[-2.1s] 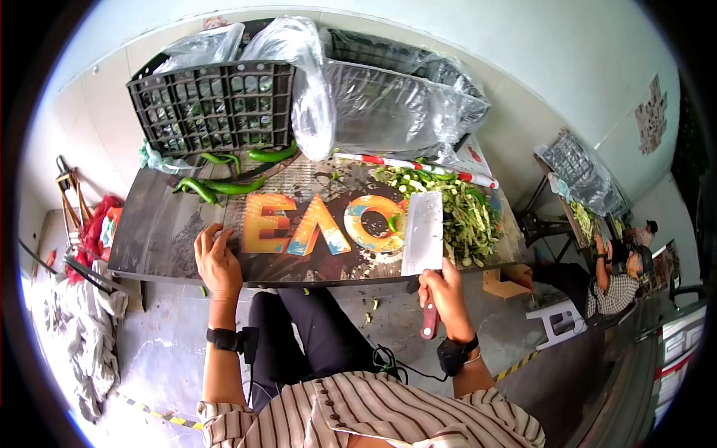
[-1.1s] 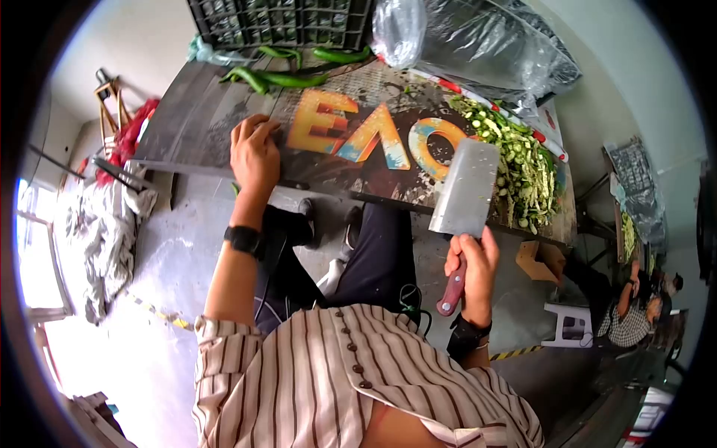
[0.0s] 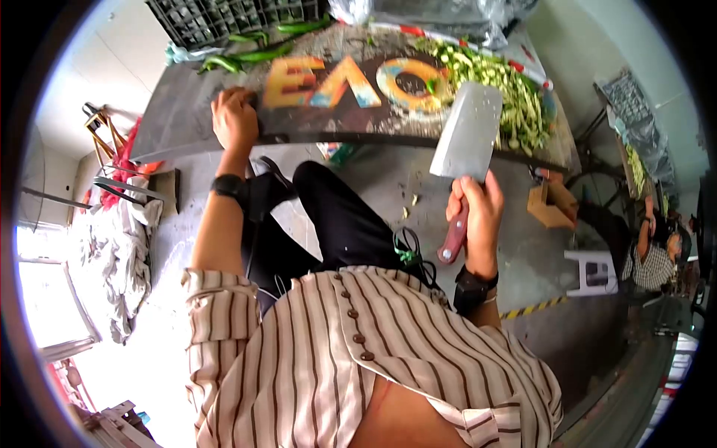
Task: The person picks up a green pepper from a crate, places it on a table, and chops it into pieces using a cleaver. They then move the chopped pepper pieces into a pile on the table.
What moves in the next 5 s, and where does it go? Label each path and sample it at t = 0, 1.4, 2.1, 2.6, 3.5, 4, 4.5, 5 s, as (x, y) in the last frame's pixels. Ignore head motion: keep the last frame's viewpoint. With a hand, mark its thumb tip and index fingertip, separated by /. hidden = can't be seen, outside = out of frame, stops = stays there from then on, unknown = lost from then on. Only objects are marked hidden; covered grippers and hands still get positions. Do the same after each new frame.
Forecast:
cleaver with red-brown handle: (465, 148) (481, 163) (340, 70) (453, 74) (480, 109) (375, 71) (507, 85) (566, 164)
right hand: (465, 173)/(466, 180) (473, 186)/(474, 187) (344, 85)/(348, 92) (450, 90)/(452, 93) (486, 131)/(488, 138) (382, 85)/(383, 91) (507, 111)/(503, 111) (564, 174)/(556, 180)

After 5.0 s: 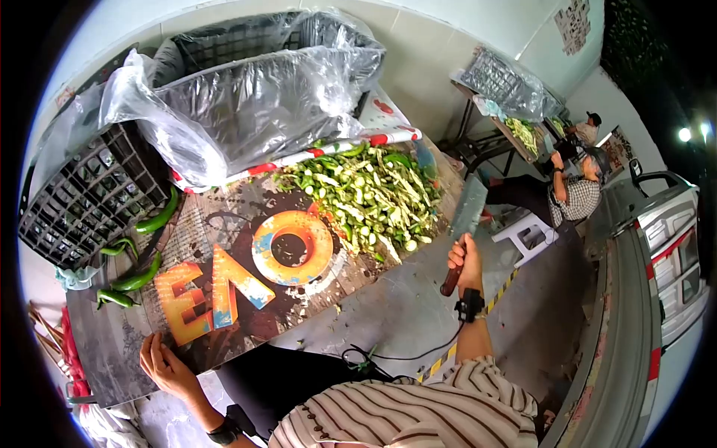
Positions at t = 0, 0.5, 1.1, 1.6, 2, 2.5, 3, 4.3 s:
cleaver with red-brown handle: (466, 220) (449, 316) (486, 202) (462, 273) (451, 318) (475, 288) (485, 245) (244, 258)
long green pepper: (117, 297) (117, 297) (117, 297) (117, 297) (117, 297) (117, 297) (117, 295) (227, 285)
left hand: (158, 344)/(155, 333) (158, 344)/(153, 333) (158, 345)/(154, 333) (158, 345)/(138, 328) (116, 290)/(97, 261) (106, 270)/(103, 268) (111, 304)/(107, 283) (224, 295)/(215, 288)
right hand: (468, 230)/(463, 240) (457, 286)/(454, 296) (485, 237)/(490, 215) (452, 288)/(462, 267) (446, 319)/(446, 320) (466, 288)/(467, 296) (471, 253)/(471, 259) (265, 280)/(280, 281)

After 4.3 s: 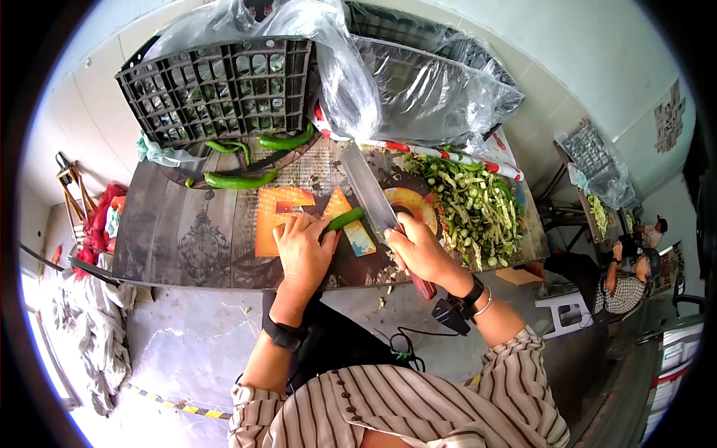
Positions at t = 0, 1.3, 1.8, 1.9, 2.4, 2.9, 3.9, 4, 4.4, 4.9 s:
cleaver with red-brown handle: (375, 205) (447, 207) (416, 215) (406, 216) (404, 229) (389, 235) (368, 235) (365, 234) (360, 233) (354, 233)
long green pepper: (337, 223) (344, 227) (352, 238) (352, 238) (359, 247) (354, 245) (353, 247) (351, 245) stops
left hand: (331, 230)/(326, 220) (333, 224)/(339, 217) (347, 246)/(352, 229) (349, 246)/(353, 230) (355, 253)/(354, 237) (355, 253)/(354, 241) (351, 255)/(351, 248) stops
right hand: (385, 230)/(396, 237) (446, 220)/(447, 225) (420, 251)/(421, 253) (413, 251)/(417, 255) (412, 268)/(413, 266) (406, 269)/(408, 268) (400, 268)/(407, 264) (399, 266)/(409, 264) (397, 262)/(407, 259) (393, 258)/(404, 259)

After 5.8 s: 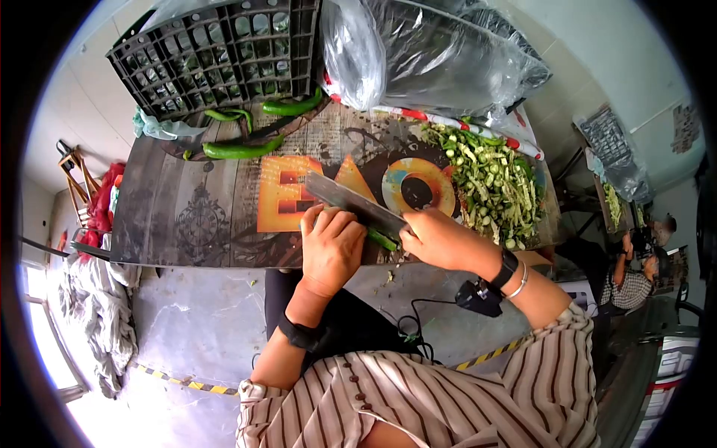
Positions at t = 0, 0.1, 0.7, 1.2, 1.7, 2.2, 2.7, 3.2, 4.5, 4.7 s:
cleaver with red-brown handle: (362, 211) (371, 213) (371, 204) (395, 166) (433, 189) (398, 193) (396, 193) (454, 188) (427, 197) (419, 199)
long green pepper: (370, 233) (372, 235) (363, 230) (374, 218) (365, 221) (361, 230) (366, 232) (358, 230) (389, 233) (389, 234)
left hand: (361, 229)/(361, 226) (362, 231)/(363, 224) (360, 238)/(362, 229) (373, 232)/(370, 226) (346, 230)/(343, 203) (360, 237)/(356, 226) (361, 240)/(359, 232) (359, 234)/(355, 225) (394, 238)/(393, 226) (392, 237)/(388, 227)
right hand: (403, 232)/(414, 230) (411, 238)/(425, 237) (402, 227)/(411, 226) (414, 206)/(427, 212) (431, 227)/(433, 231) (392, 235)/(399, 240) (392, 239)/(400, 241) (448, 215)/(448, 217) (420, 239)/(418, 241) (412, 241)/(414, 245)

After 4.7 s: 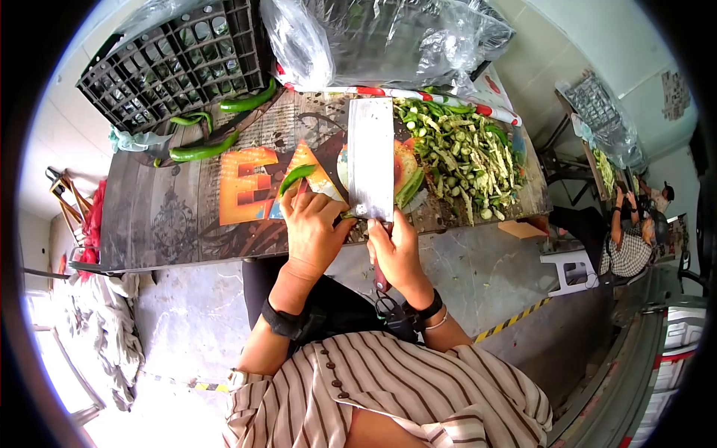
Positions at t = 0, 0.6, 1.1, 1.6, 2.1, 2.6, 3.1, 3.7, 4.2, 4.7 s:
cleaver with red-brown handle: (372, 175) (408, 159) (465, 165) (472, 179) (471, 186) (466, 188) (463, 190) (460, 192) (441, 199) (448, 199)
long green pepper: (346, 214) (363, 204) (369, 182) (405, 177) (407, 194) (392, 187) (391, 193) (385, 175) (361, 184) (277, 207)
left hand: (350, 217)/(344, 207) (350, 217)/(344, 213) (353, 195)/(347, 190) (411, 194)/(404, 170) (395, 199)/(398, 189) (385, 189)/(376, 182) (383, 200)/(385, 181) (379, 184)/(373, 171) (350, 191)/(347, 181) (267, 218)/(262, 209)
right hand: (368, 219)/(372, 223) (397, 197)/(401, 204) (448, 197)/(449, 198) (455, 207)/(454, 212) (456, 212)/(455, 217) (451, 216)/(450, 219) unknown

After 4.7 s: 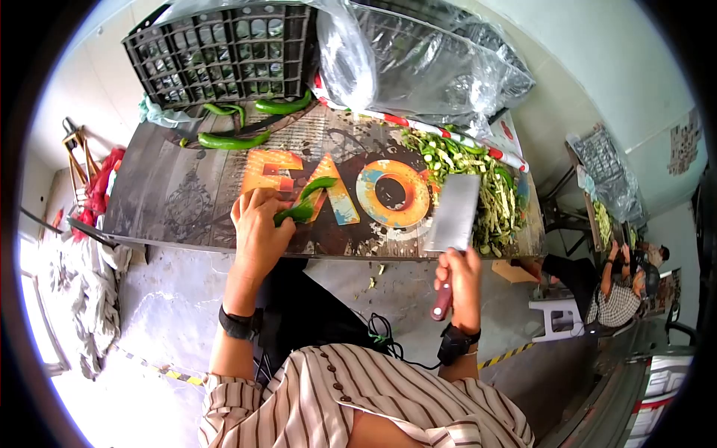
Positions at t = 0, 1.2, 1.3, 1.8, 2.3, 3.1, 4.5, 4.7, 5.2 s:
cleaver with red-brown handle: (454, 228) (426, 226) (425, 226) (392, 192) (336, 196) (329, 179) (329, 179) (330, 176) (324, 195)
long green pepper: (297, 209) (309, 196) (324, 196) (329, 216) (333, 215) (331, 214) (327, 214) stops
left hand: (285, 217)/(282, 208) (301, 191)/(308, 177) (307, 199)/(314, 186) (320, 224)/(311, 209) (319, 222)/(315, 217) stops
right hand: (449, 247)/(448, 250) (428, 250)/(427, 253) (427, 251)/(427, 254) (402, 231)/(404, 232) (369, 226)/(380, 222) (353, 207)/(364, 205) (352, 205)/(365, 204) (356, 207)/(369, 206) (357, 221)/(368, 216)

